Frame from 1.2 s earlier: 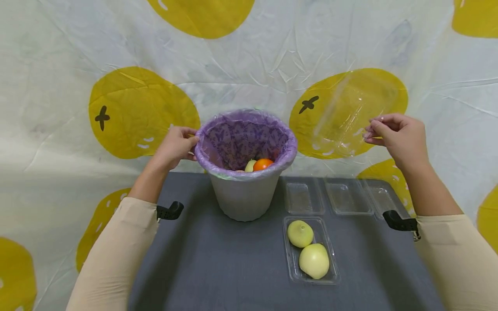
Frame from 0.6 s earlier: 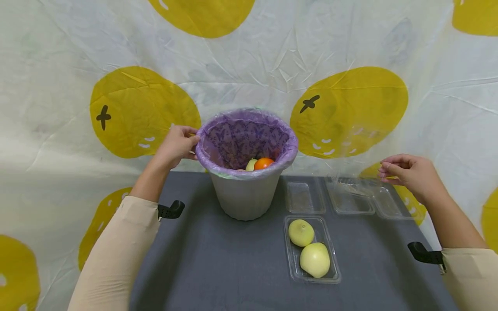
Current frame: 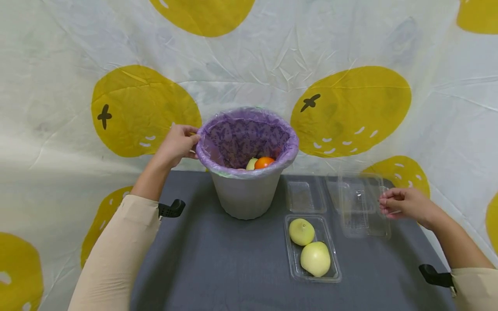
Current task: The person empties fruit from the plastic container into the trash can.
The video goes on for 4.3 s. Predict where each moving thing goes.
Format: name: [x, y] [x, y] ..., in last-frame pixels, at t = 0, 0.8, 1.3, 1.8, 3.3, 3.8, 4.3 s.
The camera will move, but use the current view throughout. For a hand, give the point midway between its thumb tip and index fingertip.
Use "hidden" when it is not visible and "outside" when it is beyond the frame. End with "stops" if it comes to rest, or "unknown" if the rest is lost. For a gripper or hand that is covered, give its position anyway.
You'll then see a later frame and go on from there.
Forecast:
clear plastic container: [363, 206] [370, 245] stops
right hand: [385, 204] [392, 241] [394, 243] [400, 229] [337, 227] [334, 238] [331, 243]

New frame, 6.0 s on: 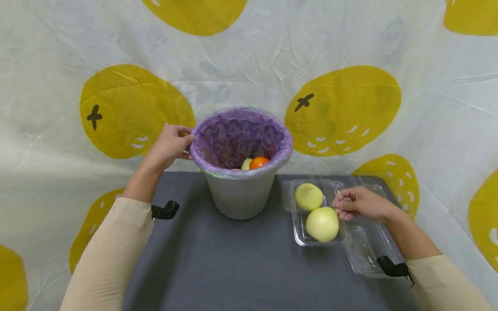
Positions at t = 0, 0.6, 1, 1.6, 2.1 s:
clear plastic container: [318, 212] [330, 183] [334, 161] [333, 131] hidden
small yellow-green pear: [309, 197] [320, 167] [326, 146] [329, 113] hidden
large pale yellow pear: [322, 224] [332, 193] [336, 173] [335, 143] hidden
right hand: [342, 208] [353, 180] [360, 160] [362, 131] unknown

